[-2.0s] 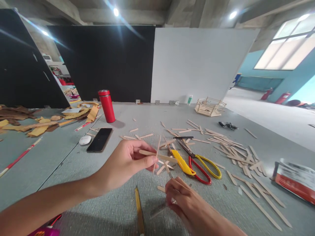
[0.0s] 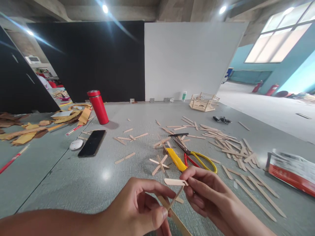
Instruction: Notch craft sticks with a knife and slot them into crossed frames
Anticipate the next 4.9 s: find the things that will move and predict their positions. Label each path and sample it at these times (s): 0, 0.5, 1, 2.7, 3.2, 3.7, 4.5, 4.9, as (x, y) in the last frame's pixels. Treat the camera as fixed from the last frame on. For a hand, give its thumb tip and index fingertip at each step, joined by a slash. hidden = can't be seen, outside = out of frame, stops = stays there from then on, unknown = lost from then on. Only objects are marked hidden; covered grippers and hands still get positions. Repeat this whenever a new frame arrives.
crossed craft stick frame: (170, 210) (162, 207) (161, 199) (161, 200) (163, 200) (157, 194) (144, 165) (136, 145)
notched craft stick: (176, 182) (174, 193) (171, 206) hidden hidden hidden (178, 196) (196, 171)
left hand: (171, 210)/(174, 197) (170, 190)/(178, 203) (174, 209)/(181, 230) (177, 216)/(184, 224) (174, 208)/(176, 217) (166, 189)/(168, 194) (151, 162)/(155, 164) (140, 144)/(145, 147)
right hand: (188, 176)/(183, 180) (184, 190)/(180, 194) (182, 211)/(195, 228) unknown

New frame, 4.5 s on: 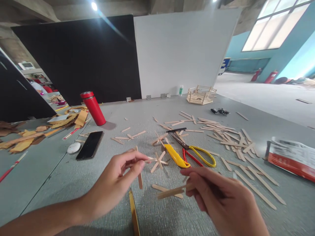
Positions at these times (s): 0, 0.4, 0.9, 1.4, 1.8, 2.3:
crossed craft stick frame: (139, 164) (131, 144) (121, 134) (128, 149) (134, 157) (154, 195)
notched craft stick: (173, 192) (193, 165) (184, 173) (173, 184) (167, 181) (164, 178)
left hand: (145, 160)/(150, 162) (134, 142)/(140, 145) (123, 133)/(125, 139) (134, 151)/(135, 145) (138, 154)/(143, 157) (161, 189)/(167, 189)
right hand: (190, 172)/(180, 174) (201, 145)/(194, 152) (185, 155)/(185, 163) (176, 173)/(180, 184) (175, 170)/(174, 180) (176, 172)/(173, 177)

